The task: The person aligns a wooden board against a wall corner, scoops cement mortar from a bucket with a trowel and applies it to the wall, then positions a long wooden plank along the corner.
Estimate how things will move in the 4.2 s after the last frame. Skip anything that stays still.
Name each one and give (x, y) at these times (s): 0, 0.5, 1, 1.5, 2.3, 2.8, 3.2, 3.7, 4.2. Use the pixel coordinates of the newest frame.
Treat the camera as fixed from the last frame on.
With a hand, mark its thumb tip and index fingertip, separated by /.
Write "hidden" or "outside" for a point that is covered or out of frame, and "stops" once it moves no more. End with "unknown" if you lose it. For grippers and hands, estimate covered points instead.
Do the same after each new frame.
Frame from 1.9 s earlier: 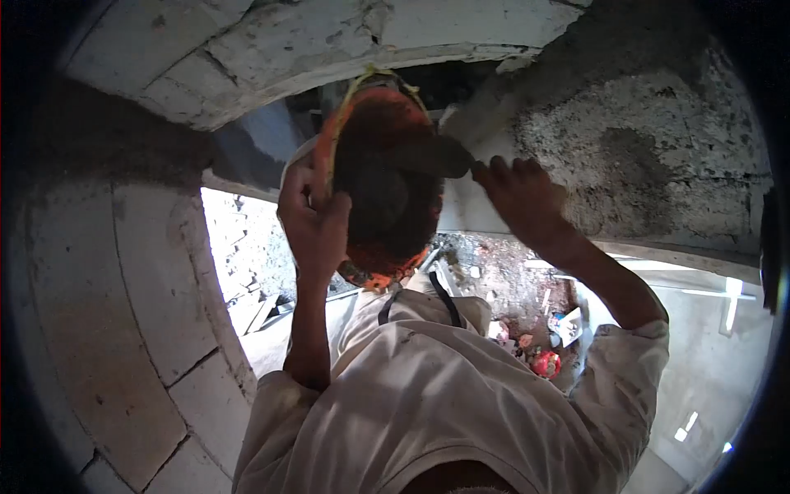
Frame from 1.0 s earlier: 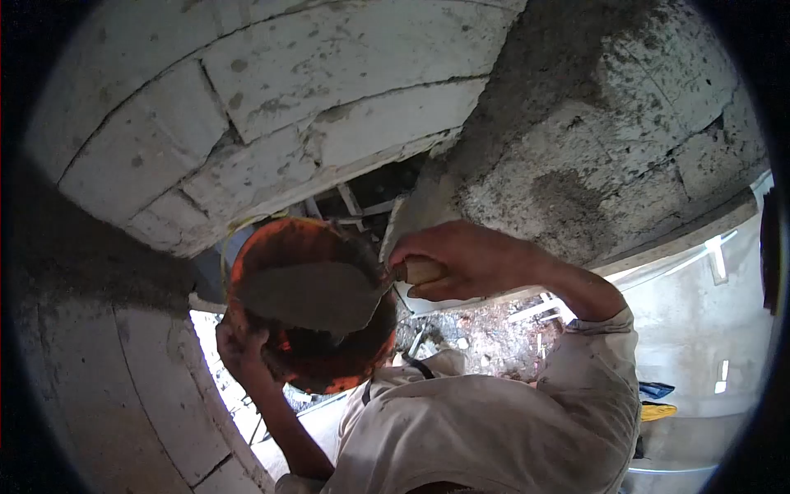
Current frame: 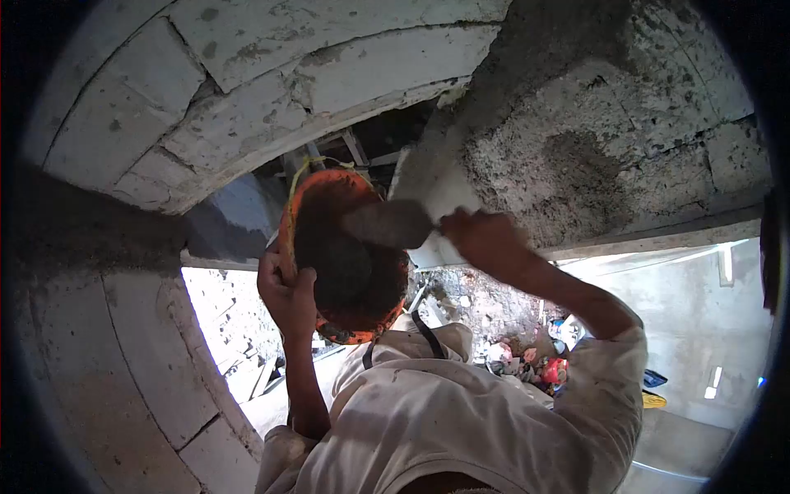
orange mortar bucket: (346, 257) (347, 256) (343, 235) (332, 244) (344, 204) (337, 204) (321, 215) (320, 226) (343, 201)
trowel with wooden handle: (401, 225) (366, 276) (361, 223) (445, 138) (374, 227) (353, 210) (385, 181) (390, 199) (374, 225)
left hand: (309, 270)/(290, 273) (324, 276)/(308, 275) (319, 248)/(312, 241) (314, 251)/(305, 252) (332, 221)/(327, 217) (316, 217)/(308, 215) (303, 222)/(294, 226) (304, 233)/(292, 229) (332, 225)/(331, 219)
right hand: (464, 234)/(454, 221) (389, 286)/(385, 274) (395, 241)/(393, 227) (458, 153)/(461, 149) (392, 232)/(387, 224) (382, 225)/(378, 210) (400, 178)/(399, 171) (416, 217)/(414, 203) (383, 234)/(376, 224)

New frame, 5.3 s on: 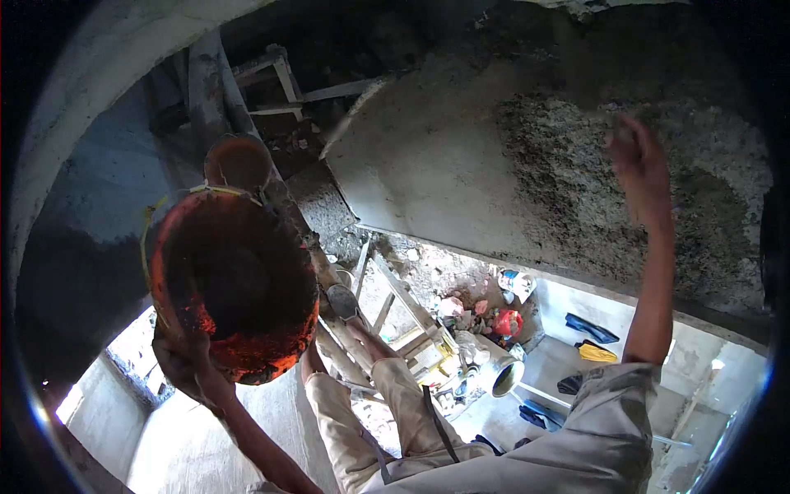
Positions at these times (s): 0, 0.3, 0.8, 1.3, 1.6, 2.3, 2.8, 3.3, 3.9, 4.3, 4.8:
orange mortar bucket: (232, 287) (258, 277) (300, 248) (257, 257) (239, 277) (270, 297) (232, 350) (233, 358) (278, 398) outside hidden
trowel with wooden handle: (592, 93) (387, 228) (348, 267) (324, 269) (456, 119) (524, 84) (595, 75) (452, 182) (574, 256) (558, 417) (489, 392)
left hand: (201, 332)/(172, 315) (234, 324)/(205, 301) (284, 319)/(276, 311) (217, 304)/(186, 286) (205, 319)/(178, 309) (235, 341)/(202, 324) (201, 404)/(151, 376) (202, 401)/(170, 388) (241, 445)/(196, 423) unknown
right hand: (606, 135)/(611, 119) (465, 262)/(448, 237) (375, 283)/(367, 267) (416, 297)/(404, 262) (511, 145)/(498, 128) (542, 110)/(546, 99) (624, 111)/(625, 96) (527, 225)/(521, 191) (598, 324)/(604, 296) (573, 438)/(580, 416) (503, 415)/(503, 385)

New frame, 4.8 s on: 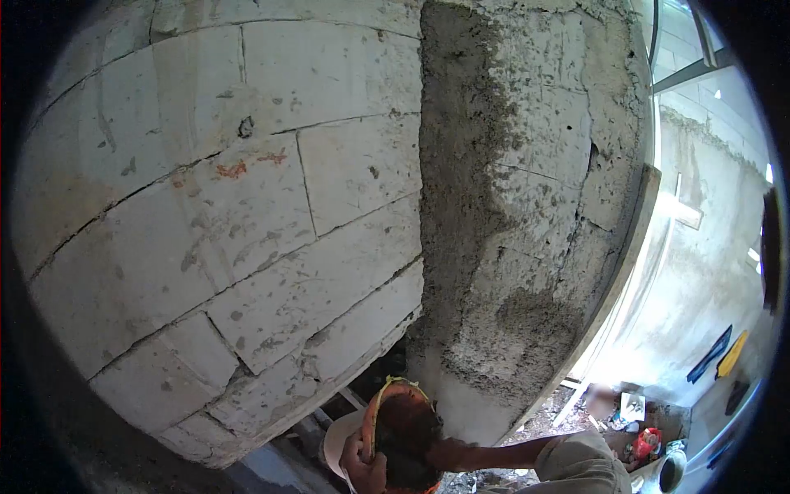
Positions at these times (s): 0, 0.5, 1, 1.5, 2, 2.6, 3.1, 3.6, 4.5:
orange mortar bucket: (393, 438) (369, 462) (336, 471) (321, 472) (376, 447) (450, 405) (463, 415) (477, 456) (450, 474)
trowel with wooden handle: (420, 451) (379, 462) (335, 453) (336, 22) (560, 428) (487, 413) (479, 429) (464, 477) (514, 446)
left hand: (375, 454)/(366, 447) (333, 482)/(316, 481) (291, 493)/(280, 489) outside/(270, 493) (340, 450)/(321, 435) (416, 408)/(401, 403) (447, 426)/(441, 420) (447, 468)/(436, 463) (424, 483)/(410, 481)
right hand: (436, 459)/(431, 451) (419, 459)/(410, 453) (393, 433)/(371, 419) (364, 10)/(339, 18) (553, 411)/(550, 404) (507, 443)/(509, 432) (484, 438)/(485, 427) (496, 485)/(490, 474) (543, 436)/(536, 434)

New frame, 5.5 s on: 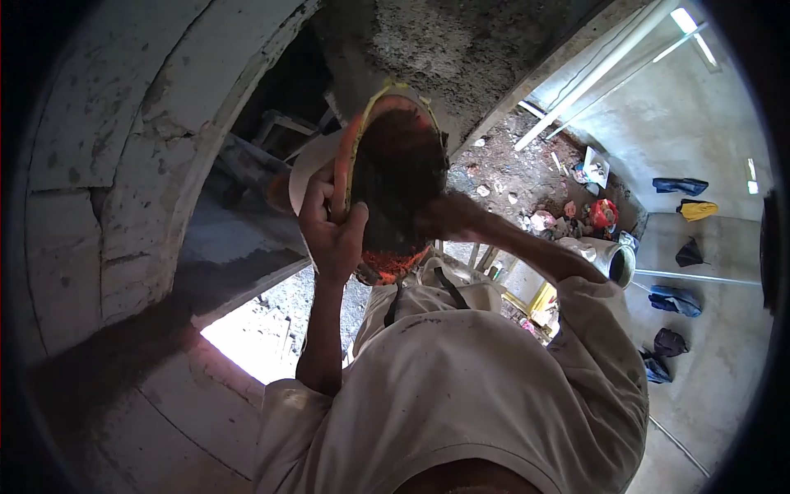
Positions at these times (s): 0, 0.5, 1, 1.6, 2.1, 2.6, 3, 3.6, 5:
orange mortar bucket: (380, 185) (350, 199) (346, 230) (354, 195) (355, 181) (329, 208) (336, 232) (334, 187) (326, 234)
trowel with wooden handle: (395, 220) (375, 222) (523, 104) (412, 161) (371, 230) (376, 224) (534, 95) (393, 156) (532, 116)
left hand: (357, 202)/(342, 199) (307, 225)/(291, 226) (314, 251)/(298, 258) (339, 208)/(324, 203) (325, 192)/(316, 182) (280, 239)/(265, 240) (302, 251)/(287, 257) (311, 210)/(294, 204) (283, 253)/(269, 260)
right hand: (431, 232)/(421, 218) (442, 230)/(430, 208) (543, 123)/(539, 112) (454, 174)/(449, 164) (399, 236)/(392, 224) (458, 232)/(442, 204) (550, 100)/(539, 81) (430, 166)/(422, 147) (558, 118)/(550, 106)

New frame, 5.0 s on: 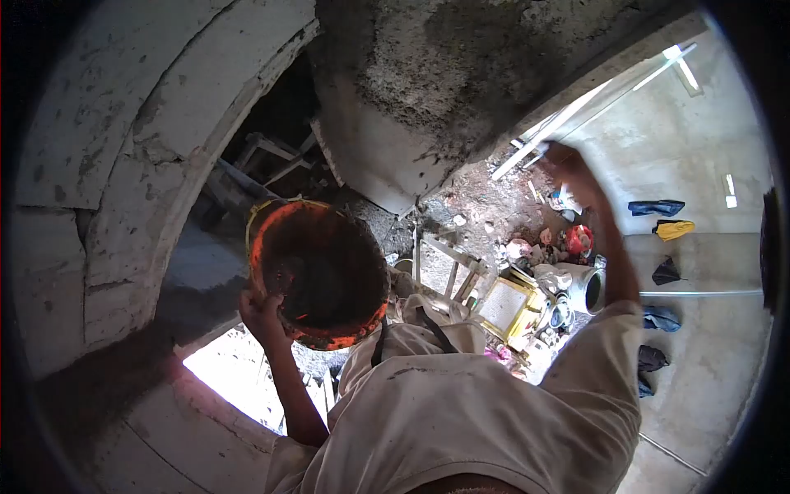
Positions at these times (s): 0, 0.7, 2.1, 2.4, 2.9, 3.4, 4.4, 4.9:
orange mortar bucket: (318, 274) (356, 226) (390, 253) (387, 238) (393, 211) (407, 221) (383, 256) (366, 230)
trowel with wooden handle: (525, 163) (395, 193) (582, 103) (609, 57) (403, 188) (365, 260) (600, 80) (419, 188)
left hand: (275, 293)/(261, 299) (329, 238)/(318, 229) (326, 270)/(310, 262) (336, 245)/(316, 242) (349, 211)/(336, 209) (357, 210)/(341, 199) (324, 272)/(307, 278) (331, 238)/(314, 235)
right hand: (550, 166)/(542, 153) (424, 202)/(424, 187) (612, 128)/(601, 115) (672, 124)/(667, 86) (442, 194)/(443, 186) (411, 270)/(406, 258) (638, 110)/(628, 95) (469, 209)/(463, 191)

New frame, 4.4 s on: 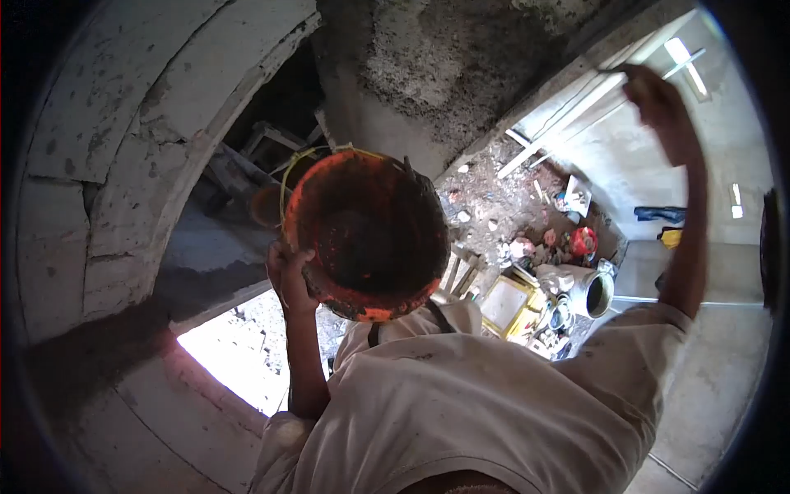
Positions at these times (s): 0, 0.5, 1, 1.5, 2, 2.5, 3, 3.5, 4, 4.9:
orange mortar bucket: (365, 235) (342, 203) (366, 205) (314, 206) (331, 271) (357, 236) (423, 222) (392, 216) (313, 281) (309, 185)
trowel with wooden handle: (586, 64) (402, 168) (360, 207) (326, 237) (486, 205) (498, 193) (416, 199) (354, 247) (491, 258) (404, 372)
left hand: (308, 247)/(291, 253) (309, 210)/(293, 205) (321, 199)/(309, 189) (251, 232)/(228, 231) (277, 289)/(264, 288) (315, 243)/(298, 241) (381, 225)/(375, 216) (334, 231)/(316, 220) (260, 306)/(246, 307) (291, 163)/(292, 139)
right hand: (626, 93)/(616, 79) (451, 191)/(446, 173) (400, 227)/(400, 220) (394, 257)/(385, 234) (512, 206)/(504, 196) (568, 223)/(565, 210) (447, 219)/(450, 206) (407, 275)/(406, 263) (523, 252)/(512, 236) (394, 381)/(391, 385)

